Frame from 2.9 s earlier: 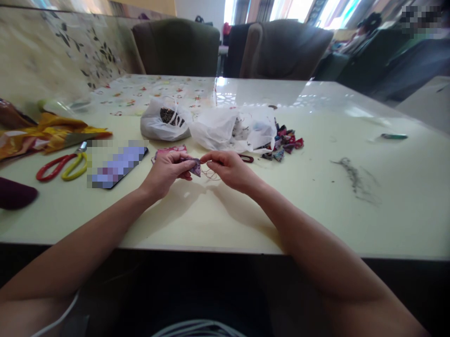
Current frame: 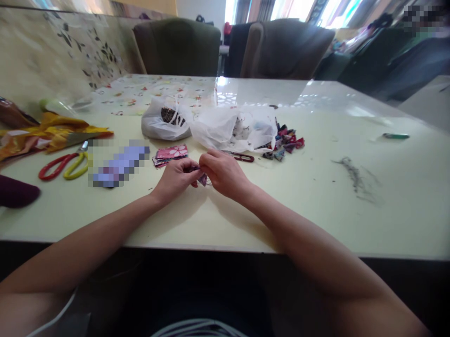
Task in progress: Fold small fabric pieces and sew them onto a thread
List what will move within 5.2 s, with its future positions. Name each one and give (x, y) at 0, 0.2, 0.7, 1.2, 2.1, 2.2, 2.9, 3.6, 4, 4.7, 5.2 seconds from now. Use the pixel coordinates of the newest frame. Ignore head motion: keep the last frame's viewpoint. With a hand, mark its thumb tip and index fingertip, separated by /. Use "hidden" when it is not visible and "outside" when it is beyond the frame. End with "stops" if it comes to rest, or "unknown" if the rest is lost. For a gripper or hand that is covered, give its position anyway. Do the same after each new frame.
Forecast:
purple patterned fabric piece: (202, 178) (201, 181) (183, 153) (183, 153) (182, 152) (179, 149) (169, 143) (168, 136) (168, 136) (174, 140) (167, 142)
needle with dark thread: (209, 184) (209, 179) (208, 168) (212, 158) (207, 171) (208, 167) (200, 167) (195, 179) (203, 184) (191, 178) (222, 129)
left hand: (207, 170)/(203, 174) (204, 174)/(200, 176) (186, 150)/(183, 152) (186, 149)/(183, 149) (182, 147)/(181, 148) (179, 146)/(178, 147) (171, 137)/(168, 138) (168, 131)/(163, 135) (168, 130)/(163, 134) (173, 135)/(169, 136) (168, 139)/(166, 139)
right hand: (203, 167)/(202, 171) (198, 166)/(197, 172) (314, 97)/(321, 96) (321, 112)/(322, 109) (221, 158)/(227, 160) (224, 159)/(229, 161) (217, 165)/(214, 161) (203, 185)/(207, 186) (207, 171)/(208, 171) (193, 174)/(196, 176) (285, 106)/(296, 116)

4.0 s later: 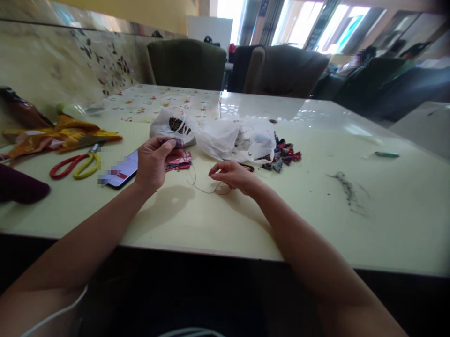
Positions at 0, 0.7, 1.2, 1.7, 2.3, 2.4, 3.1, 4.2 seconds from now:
purple patterned fabric piece: (177, 144) (182, 148) (174, 149) (177, 151) (194, 161) (190, 160) (189, 160) (203, 175)
needle with dark thread: (205, 190) (194, 183) (225, 140) (234, 149) (243, 179) (243, 179) (190, 191) (201, 211)
left hand: (178, 139)/(173, 142) (181, 143)/(178, 144) (175, 147)/(173, 146) (177, 147)/(176, 147) (194, 157)/(193, 157) (191, 155)/(190, 155) (190, 154)/(188, 154) (206, 169)/(203, 172)
right hand: (210, 178)/(211, 178) (197, 180)/(200, 182) (283, 124)/(293, 133) (270, 123)/(270, 132) (194, 180)/(197, 186) (196, 179)/(204, 188) (196, 205)/(206, 207) (204, 171)/(210, 177)

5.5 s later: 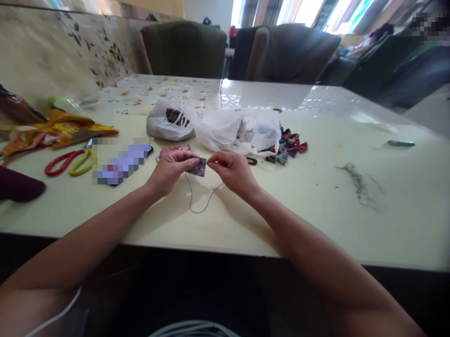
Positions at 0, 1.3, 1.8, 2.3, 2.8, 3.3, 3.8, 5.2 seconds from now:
purple patterned fabric piece: (198, 167) (199, 168) (199, 171) (201, 177) (199, 169) (200, 175) (195, 169) (189, 154)
needle with dark thread: (200, 208) (201, 208) (202, 207) (200, 208) (203, 207) (201, 209) (194, 207) (194, 190)
left hand: (201, 160)/(201, 159) (203, 161)/(201, 162) (201, 162)/(200, 163) (205, 169)/(204, 171) (204, 163)/(202, 166) (208, 170)/(203, 173) (199, 162)/(196, 163) (189, 149)/(187, 152)
right hand: (209, 163)/(207, 167) (209, 164)/(206, 166) (207, 165)/(205, 165) (203, 170)/(208, 172) (209, 166)/(211, 169) (206, 166)/(204, 171) (213, 154)/(216, 156) (215, 156)/(226, 161)

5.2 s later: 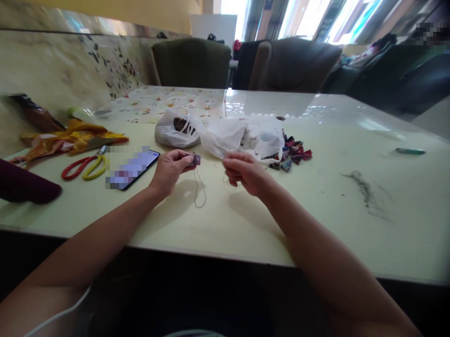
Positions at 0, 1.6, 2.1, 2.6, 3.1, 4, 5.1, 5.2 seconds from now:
purple patterned fabric piece: (195, 160) (196, 160) (205, 175) stops
needle with dark thread: (200, 195) hidden (218, 181) stops
left hand: (196, 156)/(193, 158) (195, 156)/(193, 157) (208, 167)/(205, 168) stops

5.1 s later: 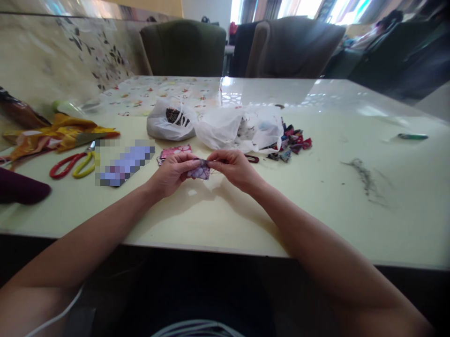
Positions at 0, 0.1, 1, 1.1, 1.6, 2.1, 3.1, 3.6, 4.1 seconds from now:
purple patterned fabric piece: (200, 170) (200, 171) (200, 176) (202, 177) (194, 162) (189, 156) (194, 157) stops
needle with dark thread: (212, 173) (212, 173) (211, 173) (211, 173) (210, 172) (207, 168) (224, 170) (254, 155) (283, 158)
left hand: (202, 163)/(200, 163) (202, 163)/(200, 164) (210, 169)/(204, 172) (210, 171)/(203, 175) (196, 157)/(192, 159) (189, 151)/(187, 152) (193, 153)/(190, 154) stops
right hand: (205, 164)/(206, 167) (205, 164)/(207, 168) (206, 165)/(204, 171) (206, 165)/(203, 175) (287, 102)/(292, 108) (301, 92)/(299, 99) (239, 136)/(247, 140) (330, 120)/(344, 122) (353, 120)/(360, 117)

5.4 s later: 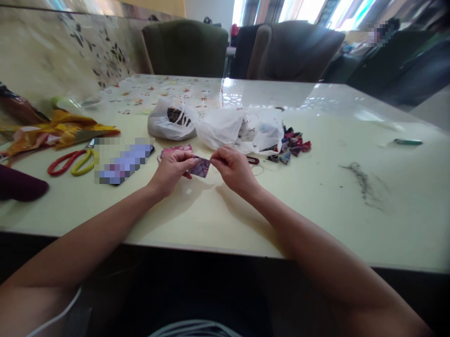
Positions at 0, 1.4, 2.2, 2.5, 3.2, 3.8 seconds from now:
purple patterned fabric piece: (200, 167) (202, 169) (201, 169) (203, 172) (202, 175) (201, 178)
needle with dark thread: (257, 170) (256, 170) (257, 170) (256, 170) (253, 171) (209, 172)
left hand: (202, 160)/(199, 162) (205, 163)/(200, 164) (202, 161)/(201, 162) (205, 164)/(201, 167) (209, 167)/(204, 171) (205, 171)/(203, 171)

